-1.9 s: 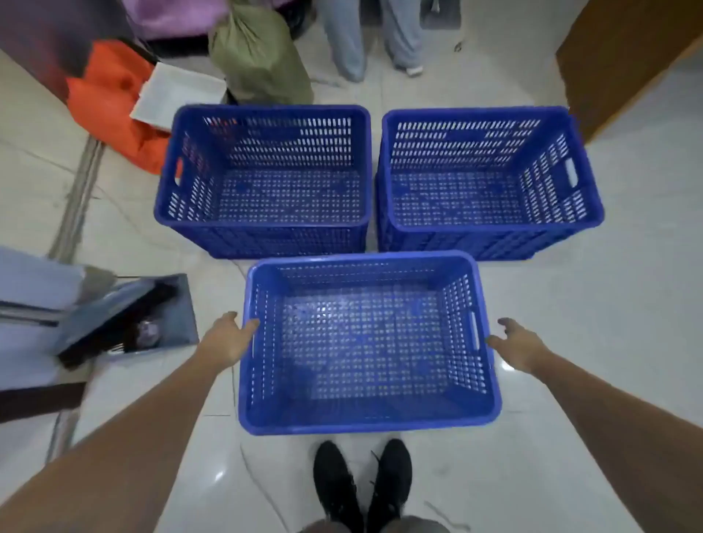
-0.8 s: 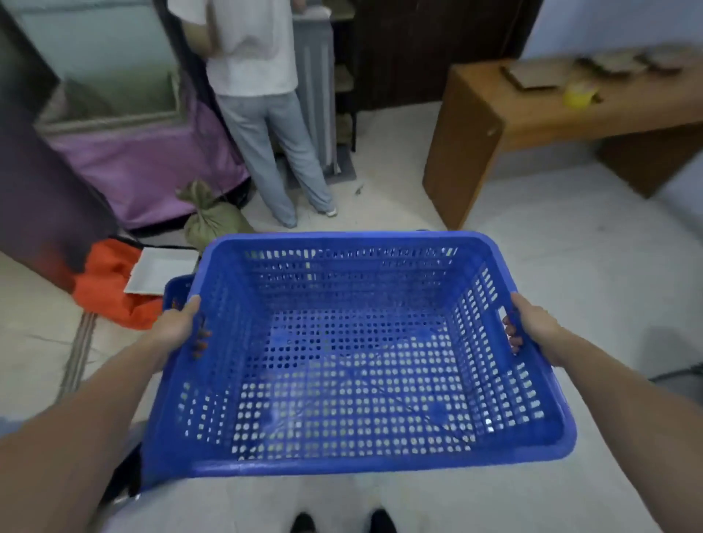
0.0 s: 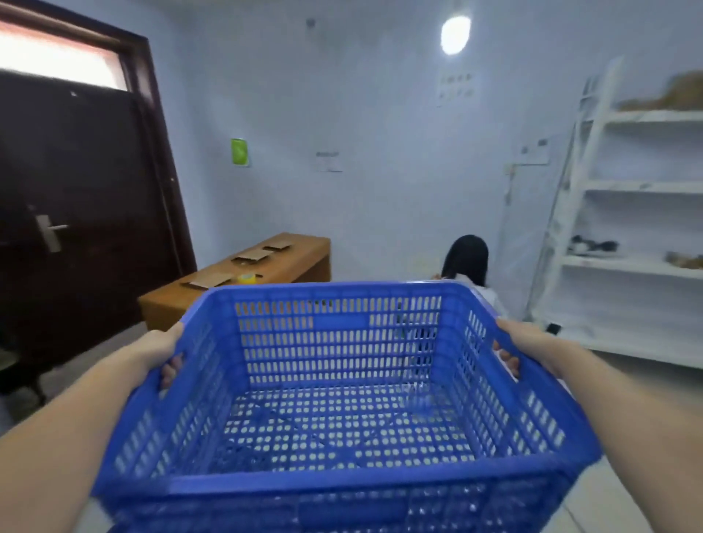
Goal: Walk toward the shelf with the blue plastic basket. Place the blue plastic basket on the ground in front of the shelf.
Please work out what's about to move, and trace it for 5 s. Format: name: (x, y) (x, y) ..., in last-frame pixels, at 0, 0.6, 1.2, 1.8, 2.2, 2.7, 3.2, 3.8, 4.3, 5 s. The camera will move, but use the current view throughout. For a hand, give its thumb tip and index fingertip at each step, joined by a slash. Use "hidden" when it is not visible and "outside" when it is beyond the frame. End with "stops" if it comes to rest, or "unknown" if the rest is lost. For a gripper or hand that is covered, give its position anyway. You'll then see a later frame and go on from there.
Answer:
light blue plastic basket: (346, 407) (529, 380) (621, 371) (662, 332) outside outside outside outside (666, 352) (642, 379)
left hand: (180, 325)/(181, 358) (413, 286)/(408, 304) (530, 275)/(522, 287) (578, 263)/(569, 276) (630, 257)/(623, 268) (648, 257)/(644, 267) (646, 260)/(645, 271) (620, 286)/(626, 294) (593, 334)/(595, 341) (577, 358)/(578, 363)
right hand: (497, 320)/(500, 350) outside outside outside outside outside outside outside outside (701, 380)/(700, 392)

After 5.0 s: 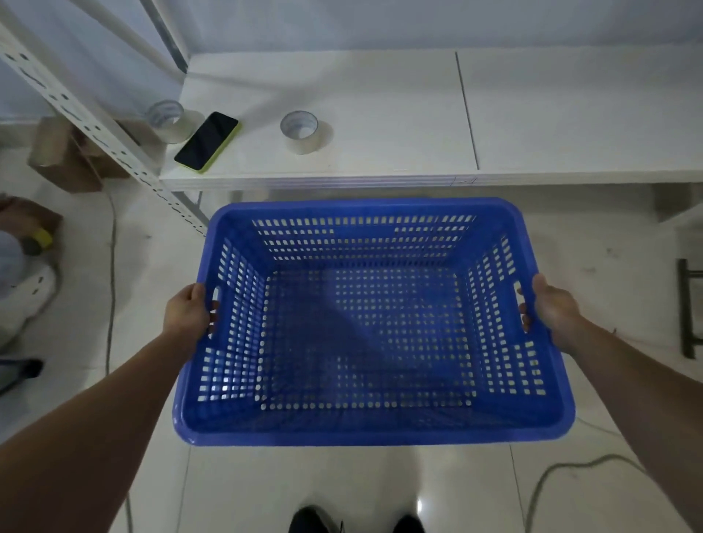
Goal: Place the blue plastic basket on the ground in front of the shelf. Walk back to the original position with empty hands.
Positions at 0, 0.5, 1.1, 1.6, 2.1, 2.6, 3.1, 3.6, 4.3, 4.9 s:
left hand: (200, 286)/(215, 291) (208, 283)/(193, 278) unknown
right hand: (536, 275)/(522, 299) (535, 279)/(539, 285) unknown

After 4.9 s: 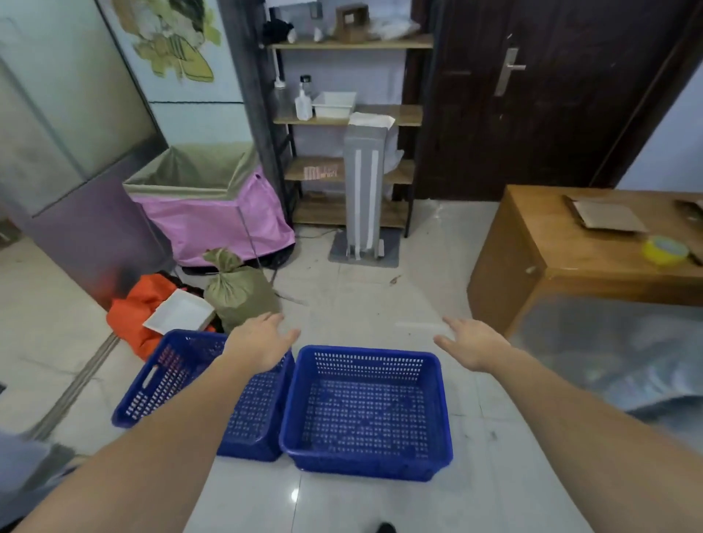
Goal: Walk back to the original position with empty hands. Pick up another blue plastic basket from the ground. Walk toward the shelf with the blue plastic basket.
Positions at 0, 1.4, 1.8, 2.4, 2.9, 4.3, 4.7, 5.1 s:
dark blue plastic basket: (368, 412) (365, 404) (360, 361) (373, 248) (395, 272) hidden hidden hidden
left hand: (298, 326)/(281, 310) (293, 386)/(287, 399) (274, 323)/(272, 350) (246, 157)/(248, 190) (315, 135)/(304, 169) unknown
right hand: (435, 334)/(447, 316) (439, 404)/(442, 406) (453, 336)/(451, 355) (564, 192)/(549, 226) outside/(666, 362) unknown

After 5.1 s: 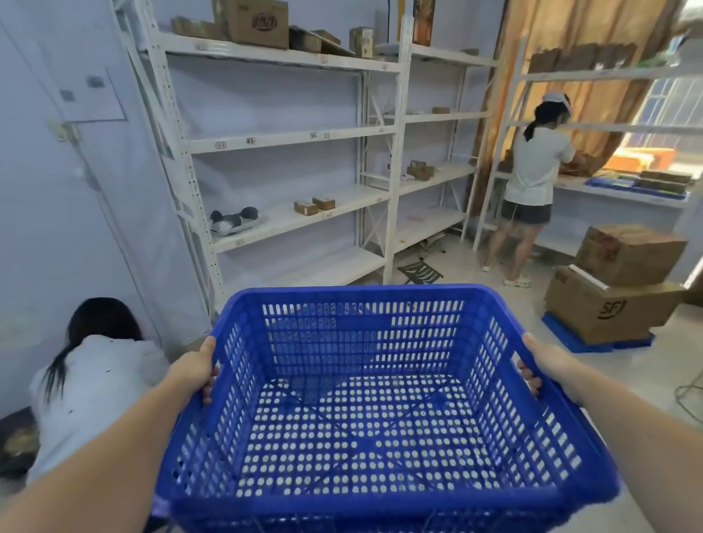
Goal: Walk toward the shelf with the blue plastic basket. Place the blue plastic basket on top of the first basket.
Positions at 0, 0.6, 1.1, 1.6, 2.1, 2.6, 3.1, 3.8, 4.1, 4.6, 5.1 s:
dark blue plastic basket: (376, 413) (387, 298) (371, 252) (350, 237) (343, 258) (335, 283) (329, 282) (324, 281) (324, 280) (324, 283) (325, 252)
left hand: (212, 336)/(213, 374) (281, 261)/(283, 282) (279, 240)/(285, 257) (272, 238)/(281, 256) (282, 270)/(295, 283) (281, 298)/(292, 310) (276, 297)/(288, 309) (275, 292)/(277, 312) (272, 296)/(282, 310) (274, 294)/(276, 314) (286, 255)/(272, 259)
right hand: (523, 335)/(524, 371) (484, 270)/(484, 289) (435, 228)/(436, 241) (395, 219)/(398, 230) (373, 239)/(376, 249) (360, 260)/(365, 269) (355, 259)/(359, 269) (350, 258)/(354, 268) (349, 258)/(353, 267) (351, 260)/(355, 271) (331, 238)/(332, 237)

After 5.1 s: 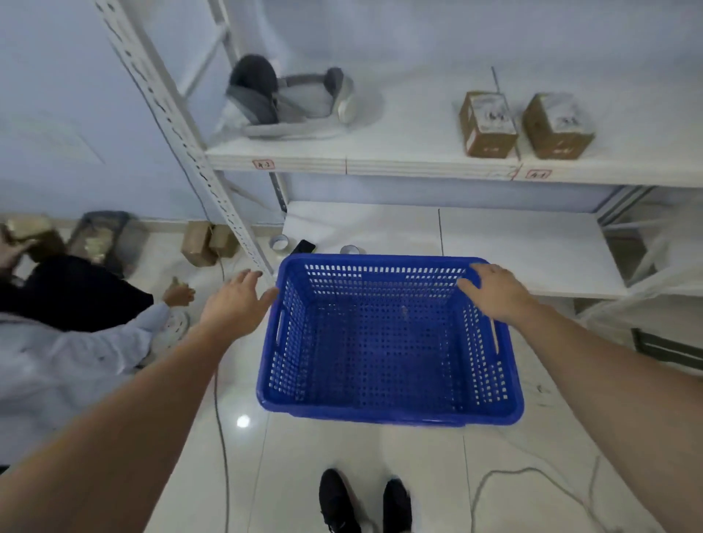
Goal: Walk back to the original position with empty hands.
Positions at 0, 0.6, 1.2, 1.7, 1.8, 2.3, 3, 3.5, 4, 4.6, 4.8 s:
left hand: (279, 285)/(259, 269) outside unknown
right hand: (460, 279)/(476, 264) outside unknown

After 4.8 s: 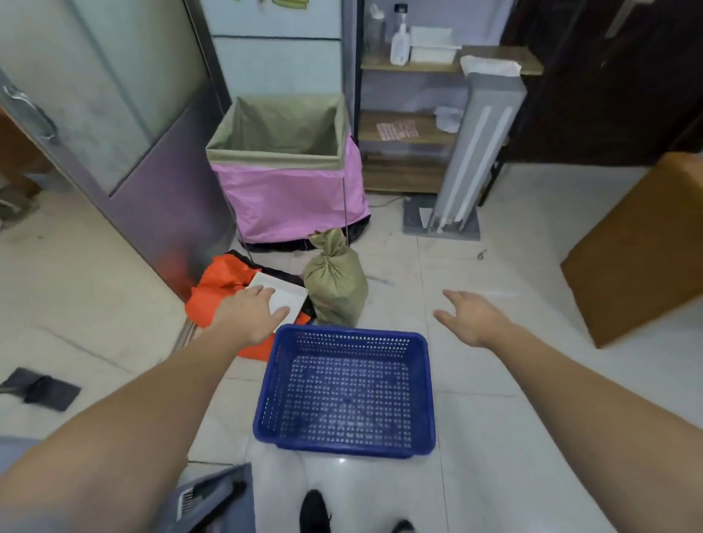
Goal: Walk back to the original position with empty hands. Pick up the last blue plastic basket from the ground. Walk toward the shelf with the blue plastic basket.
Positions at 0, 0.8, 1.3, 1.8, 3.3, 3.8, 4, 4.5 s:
dark blue plastic basket: (346, 390) (346, 390) (347, 393) (381, 353) hidden hidden hidden hidden
left hand: (286, 305)/(269, 288) (287, 363)/(272, 354) (269, 362)/(261, 367) (258, 257)/(260, 289) unknown
right hand: (437, 310)/(448, 289) (420, 380)/(432, 372) (433, 384)/(438, 387) (541, 318)/(536, 350) unknown

